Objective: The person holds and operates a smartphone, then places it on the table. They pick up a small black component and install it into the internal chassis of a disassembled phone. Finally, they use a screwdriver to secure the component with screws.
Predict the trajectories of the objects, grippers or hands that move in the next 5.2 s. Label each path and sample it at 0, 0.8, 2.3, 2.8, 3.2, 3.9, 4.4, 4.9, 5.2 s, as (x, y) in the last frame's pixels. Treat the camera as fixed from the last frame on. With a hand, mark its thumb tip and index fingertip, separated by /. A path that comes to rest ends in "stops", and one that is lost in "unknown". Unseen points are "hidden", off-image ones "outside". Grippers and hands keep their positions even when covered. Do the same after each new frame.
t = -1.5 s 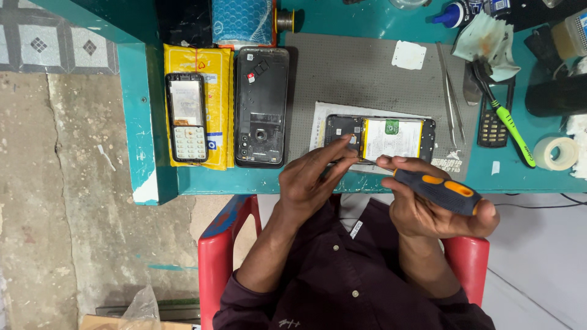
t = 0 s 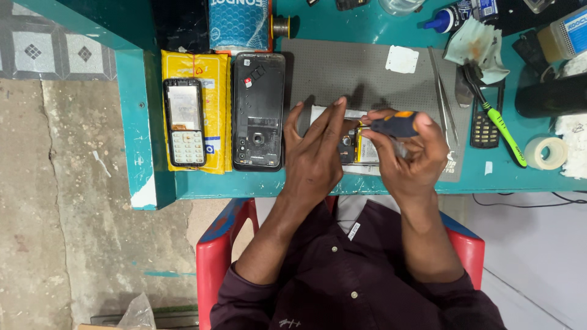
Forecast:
gray and orange screwdriver: (393, 125) (363, 122) (365, 121) (367, 126) (367, 123) (365, 124) (374, 116) (368, 130) (397, 115)
left hand: (329, 136)/(340, 98) (338, 163)/(334, 134) (337, 164)/(334, 135) (337, 164)/(334, 135) (338, 164)/(335, 135) (319, 164)/(325, 136) (246, 112)/(247, 106) (246, 103)/(244, 101) (247, 106)/(240, 107)
right hand: (366, 131)/(418, 114) (341, 139)/(362, 102) (353, 137)/(376, 105) (354, 146)/(371, 114) (354, 141)/(374, 113) (355, 139)/(369, 110) (357, 137)/(381, 92) (354, 138)/(376, 117) (368, 134)/(417, 91)

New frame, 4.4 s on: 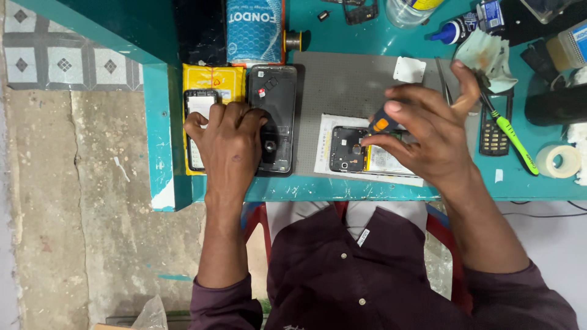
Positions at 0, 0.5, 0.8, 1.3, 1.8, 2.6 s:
gray and orange screwdriver: (382, 123) (376, 136) (404, 122) (466, 165) (449, 181) (439, 165)
left hand: (260, 118)/(261, 112) (260, 109)/(258, 107) (261, 112)/(254, 113) (360, 164)/(367, 156) (365, 163)/(360, 138) (367, 158)/(365, 137)
right hand: (365, 143)/(388, 100) (363, 144)/(383, 123) (377, 140)/(423, 99) (416, 171)/(534, 156) (409, 174)/(513, 189) (405, 165)/(499, 164)

